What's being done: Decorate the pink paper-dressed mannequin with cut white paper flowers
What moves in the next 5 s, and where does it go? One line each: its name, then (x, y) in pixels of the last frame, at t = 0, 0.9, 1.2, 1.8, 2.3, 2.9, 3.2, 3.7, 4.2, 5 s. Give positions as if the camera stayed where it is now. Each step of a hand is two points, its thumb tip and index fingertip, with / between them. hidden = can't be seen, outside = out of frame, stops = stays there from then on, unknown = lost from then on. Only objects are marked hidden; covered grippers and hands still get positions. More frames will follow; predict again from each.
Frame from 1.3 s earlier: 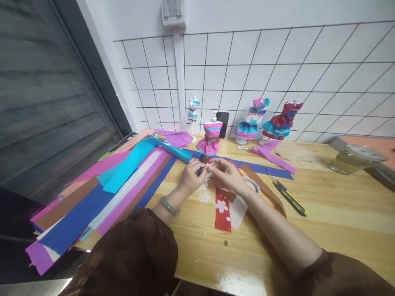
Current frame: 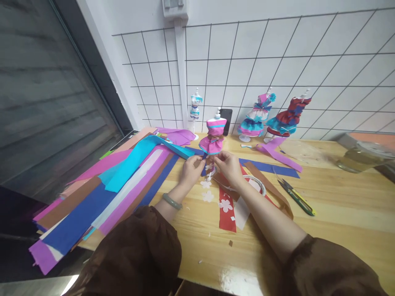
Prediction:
left hand: (204, 161)/(204, 162) (205, 161)/(205, 163) (205, 162)/(205, 163) (205, 162)/(204, 160) (207, 163)/(206, 155) (207, 164)/(205, 155) (208, 165)/(209, 158) (209, 168)/(209, 156) (205, 161)/(208, 155) (208, 164)/(208, 160)
right hand: (212, 157)/(212, 160) (209, 158)/(212, 162) (211, 157)/(216, 159) (211, 159)/(219, 157) (209, 156)/(209, 155) (211, 157)/(211, 155) (210, 157)/(210, 156) (228, 157)/(226, 145) (217, 111)/(220, 116) (223, 100)/(225, 109)

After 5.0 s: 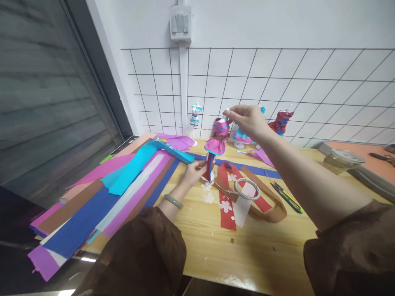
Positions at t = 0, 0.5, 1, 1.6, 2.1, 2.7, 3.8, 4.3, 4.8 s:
left hand: (209, 167)/(209, 163) (202, 162)/(200, 161) (206, 166)/(202, 155) (207, 166)/(206, 155) (207, 169)/(204, 155) (207, 173)/(205, 156) (200, 166)/(197, 157) (209, 173)/(197, 159) (213, 176)/(200, 158)
right hand: (225, 112)/(225, 119) (223, 113)/(224, 120) (221, 115)/(221, 123) (215, 117)/(217, 124) (214, 115)/(214, 122) (215, 113)/(216, 121) (219, 110)/(219, 118) (231, 106)/(230, 113) (230, 107)/(228, 114)

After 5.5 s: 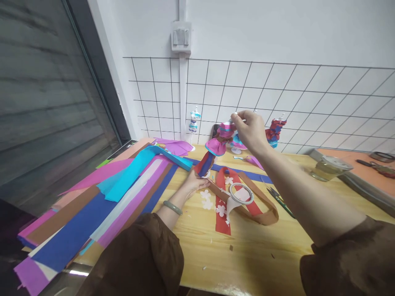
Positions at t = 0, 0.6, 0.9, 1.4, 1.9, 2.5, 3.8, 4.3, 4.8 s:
pink paper-dressed mannequin: (216, 147) (217, 144) (211, 141) (203, 152) stops
white tape roll: (241, 193) (241, 193) (241, 193) (241, 193) (241, 193) (240, 192) (281, 199) (307, 204) (320, 213)
white rectangular paper piece: (235, 202) (235, 202) (235, 202) (235, 202) (235, 202) (236, 201) (277, 217) (285, 214) (299, 214)
left hand: (211, 181)/(205, 168) (214, 183)/(207, 169) (215, 187)/(208, 173) (218, 191)/(217, 188) (217, 188)/(216, 188) stops
right hand: (235, 115)/(232, 121) (236, 109)/(234, 116) (229, 109)/(227, 115) (207, 125)/(207, 128) (220, 129)/(219, 126) (244, 192)/(240, 192) (291, 213)/(283, 213) (309, 215)/(303, 214) (321, 221)/(316, 223)

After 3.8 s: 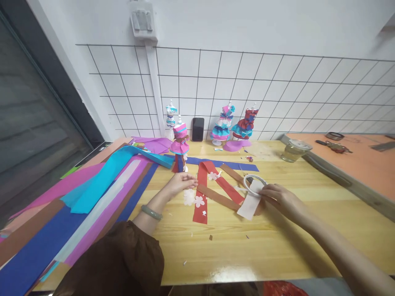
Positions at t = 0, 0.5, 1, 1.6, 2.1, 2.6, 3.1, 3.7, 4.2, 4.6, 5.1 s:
pink paper-dressed mannequin: (180, 147) (180, 147) (180, 147) (180, 147) (180, 147) (180, 147) (180, 148) (182, 148) (182, 148) (181, 148) (188, 144)
white tape roll: (255, 184) (276, 185) (287, 191) stops
white rectangular paper piece: (251, 201) (257, 198) (270, 196) (271, 199) stops
left hand: (197, 182)/(196, 180) (198, 182)/(196, 180) (196, 180)/(195, 179) (194, 176)/(192, 175) (190, 176)/(191, 173) (179, 172)/(179, 173) (176, 171)/(174, 161) (171, 170)/(172, 162) stops
right hand: (262, 196)/(257, 197) (277, 195)/(273, 195) (288, 199)/(285, 201) (264, 185)/(259, 182) (216, 180)/(215, 176) (220, 179)/(216, 168) (218, 178)/(213, 171) (209, 172)/(207, 168) (175, 114)/(177, 109) (175, 119)/(176, 121) (184, 110)/(183, 113)

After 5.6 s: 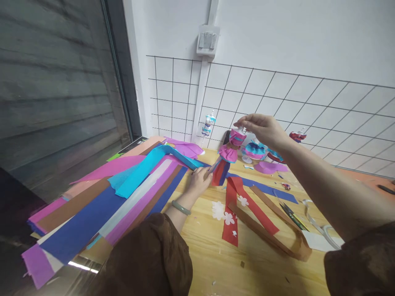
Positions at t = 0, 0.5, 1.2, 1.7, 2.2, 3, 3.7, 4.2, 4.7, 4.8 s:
pink paper-dressed mannequin: (228, 155) (230, 152) (229, 154) (225, 160) (222, 159) stops
short white tape strip: hidden hidden hidden hidden hidden hidden (313, 204) (309, 201) (316, 191) (321, 189)
left hand: (211, 175)/(212, 168) (214, 178)/(212, 168) (210, 177)/(204, 163) (206, 174)/(202, 160) (206, 173)/(202, 160) (206, 167)/(201, 160) (226, 185)/(226, 174) (247, 213)/(257, 203) (248, 211)/(258, 200) (248, 211)/(257, 199)
right hand: (242, 122)/(238, 125) (246, 120)/(241, 122) (244, 121)/(242, 124) (233, 129)/(234, 130) (231, 130)/(229, 133) (303, 174)/(297, 164) (332, 223)/(326, 220) (311, 207)/(310, 212) (316, 198)/(311, 198) (321, 198)/(316, 198)

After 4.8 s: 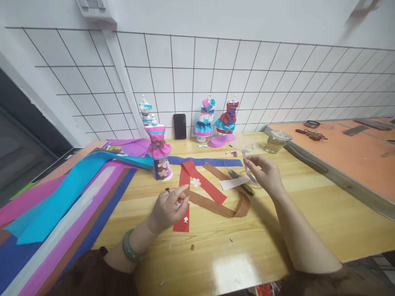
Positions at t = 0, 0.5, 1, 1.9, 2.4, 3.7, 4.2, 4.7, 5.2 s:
short white tape strip: (245, 154) (209, 185) (200, 193) (199, 196) (208, 201) (201, 207) (199, 202) (200, 205) (198, 201)
left hand: (185, 199)/(189, 185) (191, 193)/(192, 191) (192, 193)/(201, 199) (199, 204)/(198, 207) (203, 215)/(202, 219) (199, 208)/(199, 211) (193, 203)/(196, 206) (199, 207)/(200, 210) (197, 206)/(199, 213)
right hand: (247, 161)/(245, 162) (219, 184)/(215, 185) (215, 192)/(206, 190) (214, 192)/(206, 190) (217, 182)/(213, 181) (208, 207)/(206, 211) (206, 200)/(205, 206) (205, 204)/(199, 206) (204, 206)/(197, 207)

